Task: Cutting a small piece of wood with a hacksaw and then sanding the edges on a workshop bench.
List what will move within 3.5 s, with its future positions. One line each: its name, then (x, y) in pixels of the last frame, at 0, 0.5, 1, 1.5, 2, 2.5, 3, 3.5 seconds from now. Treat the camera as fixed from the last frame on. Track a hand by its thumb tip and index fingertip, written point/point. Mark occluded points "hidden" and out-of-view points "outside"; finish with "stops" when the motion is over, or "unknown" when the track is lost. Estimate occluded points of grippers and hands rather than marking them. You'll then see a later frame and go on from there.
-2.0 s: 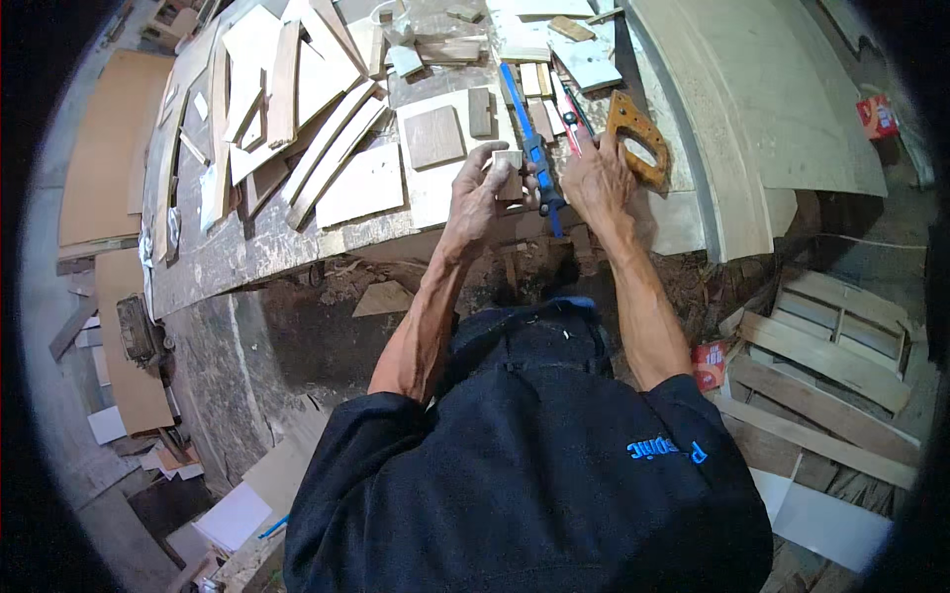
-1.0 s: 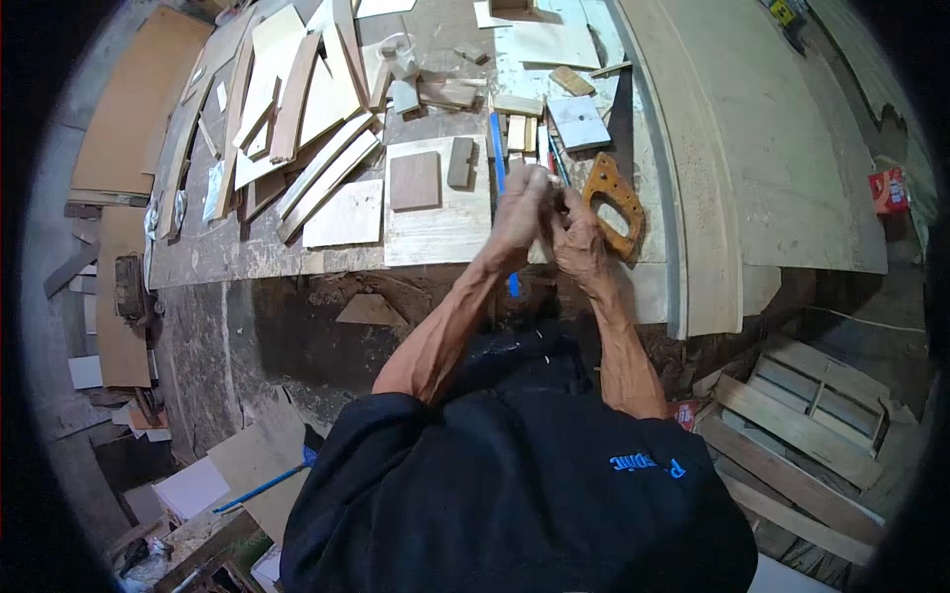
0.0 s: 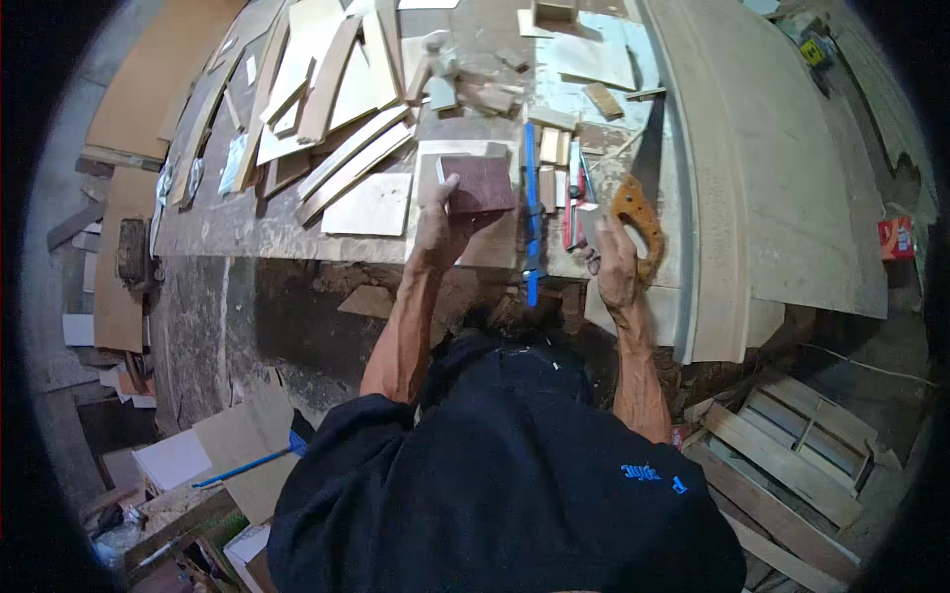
small stack of pale plywood pieces: (592, 227) (475, 227) (490, 222) (502, 231) (488, 233) (490, 224) (479, 227) (486, 233)
maroon sanding block: (477, 185) (448, 225) (465, 222) (460, 245) (470, 233) stops
left hand: (454, 173)/(485, 169) (443, 230)/(423, 210) (474, 260)/(436, 207) (466, 282)/(432, 231) (480, 270)/(443, 221) (484, 268)/(446, 218) stops
right hand: (598, 222)/(585, 211) (481, 239)/(477, 212) (488, 230)/(493, 201) (498, 239)/(509, 213) (497, 235)/(488, 212) (494, 236)/(496, 206) (479, 238)/(478, 220) (491, 246)/(486, 220)

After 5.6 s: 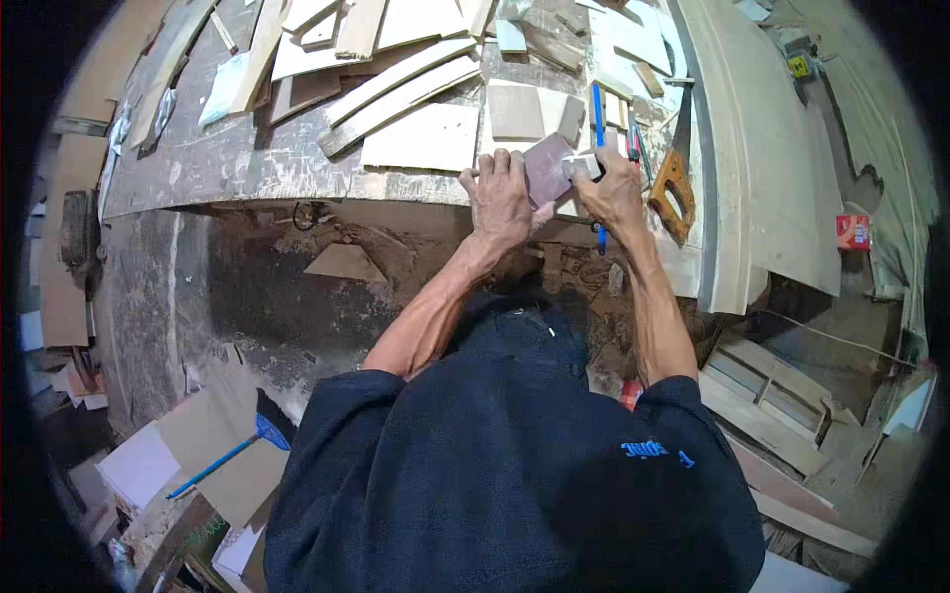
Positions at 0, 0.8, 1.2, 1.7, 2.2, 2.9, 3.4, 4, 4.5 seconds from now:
small stack of pale plywood pieces: (580, 168) (567, 143) (572, 157) (662, 170) (677, 179) (621, 146) (578, 152) (565, 149) (549, 105)
maroon sanding block: (546, 169) (543, 172) (550, 173) (586, 141) (619, 71) stops
left hand: (547, 211)/(517, 160) (546, 202)/(529, 146) (546, 201)/(530, 146) (571, 173)/(562, 103) (611, 85)/(601, 39) (610, 140)/(612, 133) (569, 139)/(566, 136) (549, 138)/(550, 147) (524, 143)/(486, 82)
right hand: (575, 169)/(582, 156) (558, 145)/(568, 151) (559, 156)/(572, 157) (661, 160)/(655, 168) (694, 185)/(676, 175) (630, 151)/(632, 142) (584, 168)/(607, 140) (579, 162)/(588, 141) (559, 118)/(562, 108)

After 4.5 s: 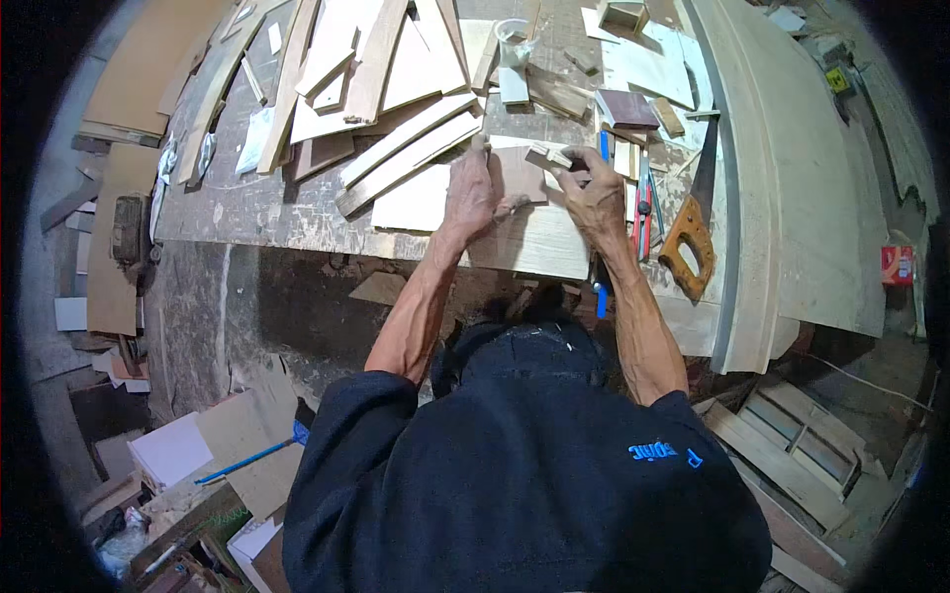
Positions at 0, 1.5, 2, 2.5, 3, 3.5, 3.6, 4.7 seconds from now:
small stack of pale plywood pieces: (549, 159) (527, 160) (527, 165) (528, 165) (524, 166) stops
square brown wood panel: (518, 175) (524, 191) (533, 194) stops
small grey-brown wood slat: (622, 156) (622, 156) (622, 156) (622, 156) (622, 156) (613, 153) (596, 166) (571, 174)
left hand: (528, 198)/(488, 137) (526, 200)/(480, 140) (528, 190)/(502, 145) (511, 177)/(501, 142) (509, 178)/(500, 143) (510, 177)/(500, 146) (510, 177)/(500, 147) (505, 184)/(493, 149)
right hand: (558, 173)/(565, 160) (546, 168)/(538, 149) (654, 150)/(650, 140) (612, 181)/(604, 130) (626, 183)/(632, 142) (613, 172)/(619, 124) (596, 192)/(596, 137) (577, 73)/(581, 56)

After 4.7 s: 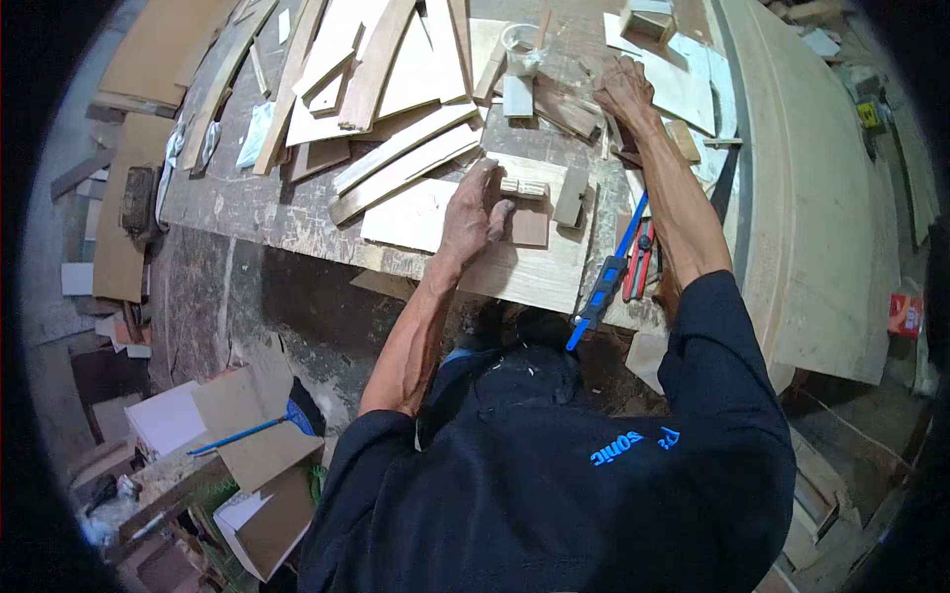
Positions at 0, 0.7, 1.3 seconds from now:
short narrow wood strip: (597, 77) (532, 146) (526, 167)
right hand: (598, 85)/(605, 66) (539, 150)/(543, 139) (552, 179)/(540, 158)

